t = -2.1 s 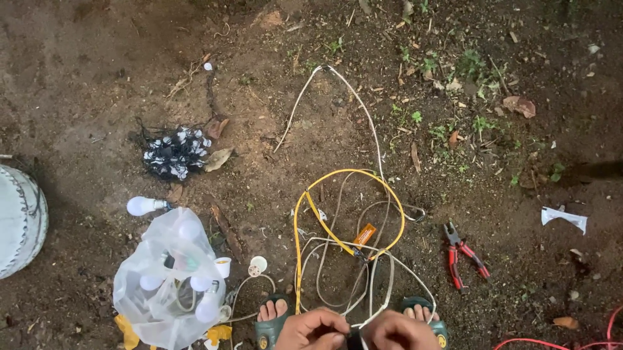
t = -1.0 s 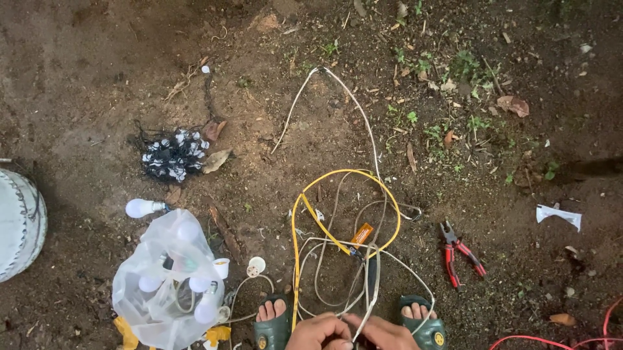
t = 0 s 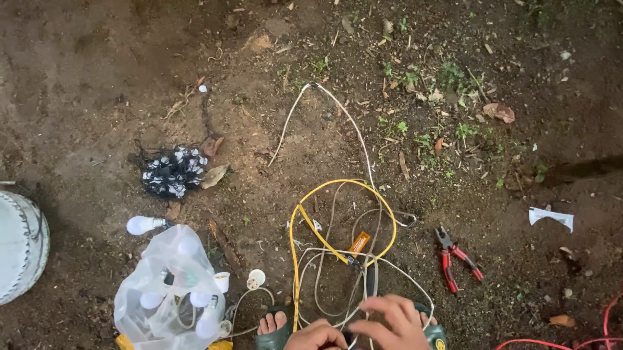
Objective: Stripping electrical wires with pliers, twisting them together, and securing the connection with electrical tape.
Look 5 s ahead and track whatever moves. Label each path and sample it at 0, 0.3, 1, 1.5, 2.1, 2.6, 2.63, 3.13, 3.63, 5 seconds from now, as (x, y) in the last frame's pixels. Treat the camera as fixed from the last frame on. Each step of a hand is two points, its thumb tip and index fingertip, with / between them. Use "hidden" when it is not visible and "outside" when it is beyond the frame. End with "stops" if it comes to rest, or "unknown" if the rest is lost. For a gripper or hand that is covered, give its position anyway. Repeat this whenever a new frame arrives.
black electrical tape roll: hidden (347, 335) (344, 328) (345, 331) (347, 335) (344, 314) (344, 313) (345, 318) (348, 338) hidden
left hand: (337, 349)/(340, 349) outside/(340, 349) (341, 347)/outside outside (337, 347)/(337, 347) (338, 334)/(342, 330) (338, 333)/(342, 328) (347, 348)/(348, 339) (337, 346)/(330, 333) outside/(364, 344)
right hand: (356, 337)/(355, 337) (351, 338)/(357, 349) outside/(360, 345) (361, 347)/(363, 346) (358, 348)/(364, 347) (360, 341)/(363, 339) (360, 342)/(363, 338) (369, 342)/(369, 337) (366, 342)/(371, 339) (391, 325)/(393, 321)

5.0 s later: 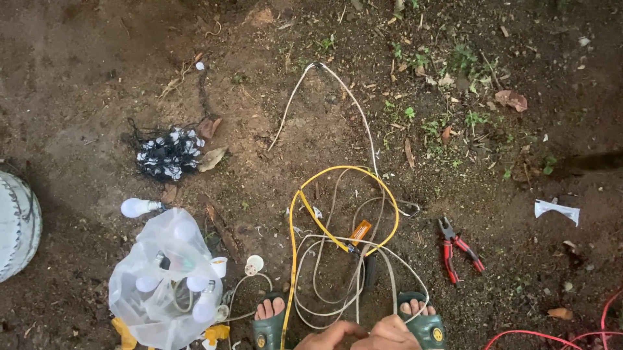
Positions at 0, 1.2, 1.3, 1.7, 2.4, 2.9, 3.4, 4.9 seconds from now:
black electrical tape roll: hidden hidden hidden hidden (347, 318) (343, 310) (346, 300) (351, 346)
left hand: (354, 347)/(362, 335) outside/(342, 346) outside/(341, 348) (338, 348)/(345, 342) (348, 337)/(340, 338) (344, 335)/(344, 336) (344, 332)/(340, 324) (343, 346)/(343, 335)
right hand: (388, 315)/(391, 311) (362, 336)/outside (360, 339)/(368, 349) (361, 337)/outside (359, 337)/(364, 335) (352, 319)/(355, 329) (356, 300)/(354, 311) (358, 331)/(354, 321)

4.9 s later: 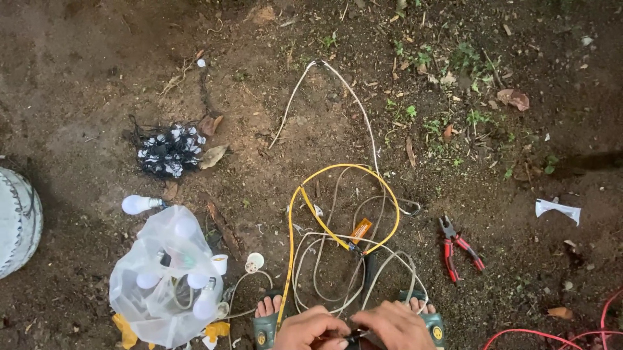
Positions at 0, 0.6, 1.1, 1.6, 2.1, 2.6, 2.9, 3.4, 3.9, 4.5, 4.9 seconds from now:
black electrical tape roll: (352, 344) (358, 331) (344, 344) (342, 339) (346, 337) (347, 333) (382, 296) (422, 254) (422, 244) stops
left hand: (344, 344)/(344, 333) (346, 349)/outside (346, 333)/(337, 334) (339, 325)/(328, 330) (336, 332)/(335, 330) (333, 322)/(335, 318) (301, 279)/(306, 279) (310, 291)/(312, 288) (327, 306)/(339, 308) (350, 327)/(343, 331) (336, 332)/(331, 313)
right hand: (360, 329)/(356, 320) (365, 322)/(366, 318) (363, 337)/(362, 332) (365, 330)/(360, 345) (353, 347)/outside (348, 349)/(359, 349) (384, 318)/(388, 319) (419, 268)/(424, 263) (379, 299)/(378, 279) (359, 328)/(364, 332) (375, 335)/(367, 322)

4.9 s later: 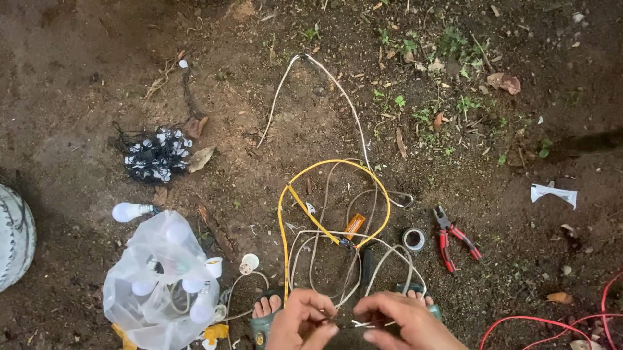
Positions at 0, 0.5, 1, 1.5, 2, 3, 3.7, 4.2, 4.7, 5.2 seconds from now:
left hand: (330, 331)/(324, 313) (324, 327)/(327, 297) (338, 339)/(337, 293) (335, 340)/(337, 299) (307, 322)/(307, 297) (332, 334)/(341, 309) (338, 325)/(337, 313) (338, 332)/(340, 328) (341, 323)/(343, 319) (338, 323)/(346, 324)
right hand: (369, 333)/(361, 321) (370, 320)/(369, 314) (370, 336)/(369, 336) (375, 334)/(358, 323) (385, 322)/(375, 316) (362, 328)/(371, 319) (365, 326)/(369, 328) (363, 326)/(373, 333) stops

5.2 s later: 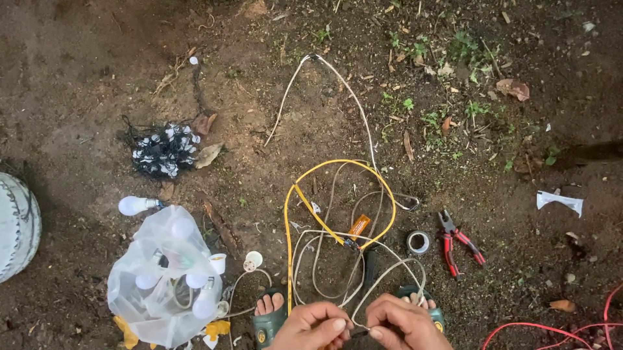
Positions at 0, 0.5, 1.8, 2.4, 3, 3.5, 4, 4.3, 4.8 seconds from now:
left hand: (340, 324)/(348, 326) (330, 328)/(341, 316) (359, 327)/(362, 326) (369, 332)/(366, 329) (367, 335)/(366, 330) (367, 339)/(366, 339) (366, 341)/(358, 343) (366, 339)/(362, 339) (361, 335)/(361, 334)
right hand: (368, 331)/(377, 335) (369, 329)/(377, 332) (373, 325)/(379, 328) (373, 330)/(380, 332) (372, 331)/(381, 335) (376, 333)/(384, 343) (375, 342)/(370, 337) (374, 341)/(380, 338) (373, 334)/(373, 331)

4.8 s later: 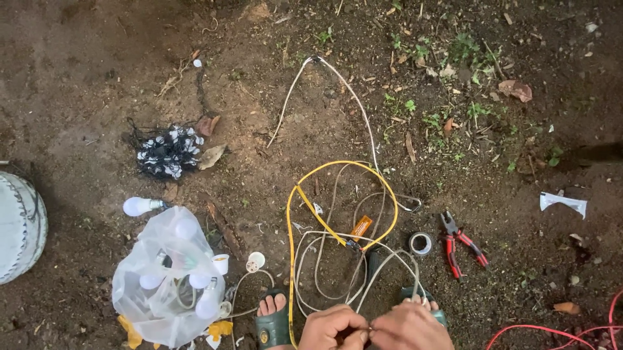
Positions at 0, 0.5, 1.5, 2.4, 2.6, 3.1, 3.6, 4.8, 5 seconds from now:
left hand: (361, 335)/(362, 334) (370, 341)/(367, 341) outside/(366, 349) (364, 344)/(363, 343) (366, 344)/(364, 340) (366, 342)/(362, 337) (362, 337)/(360, 334) (365, 327)/(357, 325) (359, 323)/(359, 326)
right hand: (374, 334)/(373, 332) (378, 342)/(389, 344) (379, 338)/outside (377, 343)/(375, 340) (382, 340)/(387, 339) (374, 335)/(382, 341) (369, 335)/(376, 335) (374, 327)/(376, 323) (374, 328)/(375, 325)

